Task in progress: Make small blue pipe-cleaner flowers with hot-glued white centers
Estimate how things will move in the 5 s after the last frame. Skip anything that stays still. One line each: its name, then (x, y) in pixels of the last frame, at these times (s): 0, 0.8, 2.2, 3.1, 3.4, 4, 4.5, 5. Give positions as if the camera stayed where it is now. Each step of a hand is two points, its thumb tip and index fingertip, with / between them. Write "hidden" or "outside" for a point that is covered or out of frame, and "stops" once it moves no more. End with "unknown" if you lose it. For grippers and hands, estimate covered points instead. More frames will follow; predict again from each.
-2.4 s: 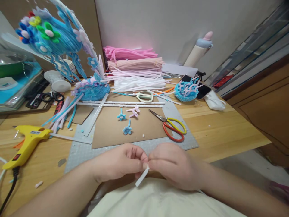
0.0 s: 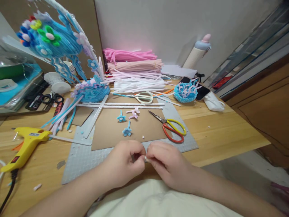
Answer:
short white pipe-cleaner piece: (145, 159) (146, 145) (139, 137) (135, 138) (144, 143) (163, 126) (162, 128) (157, 133)
red and yellow handled scissors: (169, 126) (169, 126) (168, 126) (154, 154) (154, 153) (181, 155) (180, 149) (176, 133)
left hand: (141, 160)/(142, 165) (145, 146)/(149, 151) (140, 137)/(134, 143) (132, 140)/(132, 145) (134, 152)/(137, 153) (158, 131)/(159, 134) (159, 130)/(158, 133) (160, 133)/(154, 139)
right hand: (151, 157)/(151, 166) (145, 146)/(145, 148) (173, 131)/(170, 129) (141, 168)/(155, 150) (145, 158)/(153, 149) (160, 146)/(171, 157) (157, 142)/(169, 155) (168, 137)/(176, 138)

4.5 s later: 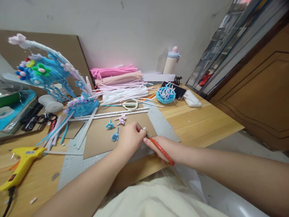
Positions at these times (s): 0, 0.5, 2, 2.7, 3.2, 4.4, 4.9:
short white pipe-cleaner piece: (144, 129) (135, 134) hidden hidden hidden (117, 158) (117, 158)
red and yellow handled scissors: (156, 145) (156, 132) (156, 130) stops
left hand: (141, 131)/(141, 134) (138, 133)/(134, 139) (113, 158)/(114, 165) (114, 157)/(116, 163) (110, 162)/(115, 166) (118, 164)/(118, 163) (118, 164)/(118, 163)
right hand: (140, 142)/(152, 153) (152, 137)/(160, 136) (130, 137)/(129, 139) (130, 139)/(129, 141) (130, 137)/(130, 139) (130, 138)/(130, 140) (130, 139)/(129, 141)

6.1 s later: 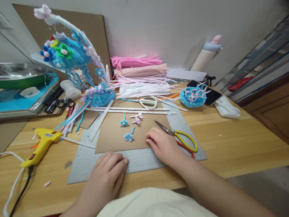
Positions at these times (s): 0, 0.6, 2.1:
short white pipe-cleaner piece: (128, 159) (128, 159) (129, 144)
left hand: (124, 167)/(129, 163) (127, 163)/(127, 158) (130, 142)/(131, 143)
right hand: (150, 138)/(148, 140) (158, 121)/(157, 121) (129, 144)/(132, 145)

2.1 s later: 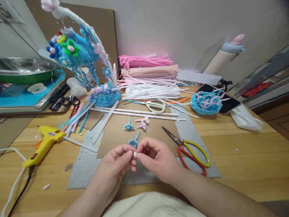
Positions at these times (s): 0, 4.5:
short white pipe-cleaner piece: (135, 154) (149, 161)
yellow hot glue gun: (46, 142) (94, 198)
left hand: (136, 152)/(136, 152) (106, 211)/(109, 215)
right hand: (135, 154)/(138, 155) (147, 162)/(154, 163)

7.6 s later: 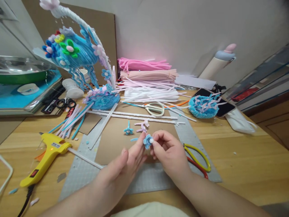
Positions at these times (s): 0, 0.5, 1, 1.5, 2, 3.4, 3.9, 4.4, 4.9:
short white pipe-cleaner piece: (151, 140) (151, 142) (151, 142) (150, 144) (144, 143) hidden hidden (141, 152) (137, 154)
blue pipe-cleaner flower: (148, 142) (150, 142) (150, 143) (149, 144) (144, 143) (144, 161) (142, 158) (141, 152) (137, 152)
left hand: (126, 146)/(148, 135) (128, 152)/(155, 139) (128, 152)/(153, 137) (130, 153)/(154, 139) (134, 143)/(147, 137) (147, 163)/(142, 143) (146, 159)/(140, 143) (141, 147)/(141, 139) (144, 154)/(136, 147)
right hand: (150, 142)/(153, 143) (155, 144)/(157, 149) (155, 145)/(156, 149) (154, 147)/(155, 151) (160, 139)/(158, 138) (146, 155)/(148, 160) (173, 117)/(173, 125) (144, 158)/(139, 146) (146, 153)/(142, 141)

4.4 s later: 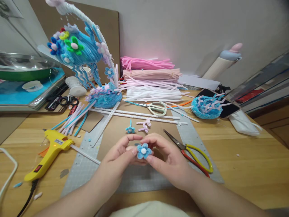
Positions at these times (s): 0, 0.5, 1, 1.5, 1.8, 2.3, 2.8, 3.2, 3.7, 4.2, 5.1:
left hand: (144, 146)/(143, 138) (147, 152)/(139, 146) (147, 152)/(144, 147) (145, 153)/(139, 142) (146, 151)/(141, 142) (145, 155)/(146, 154) (138, 155)/(142, 157) (139, 155)/(143, 159) (140, 153)/(142, 157) (141, 151)/(142, 153) (143, 153)/(144, 153)
right hand: (147, 156)/(141, 145) (148, 152)/(145, 140) (152, 138)/(149, 137) (150, 143)/(147, 144) (144, 152)/(145, 152) (145, 149)/(148, 150) (146, 153)/(147, 153) (144, 154)/(147, 153) (145, 152)/(147, 152) (143, 153)/(146, 149) (145, 149)/(147, 149)

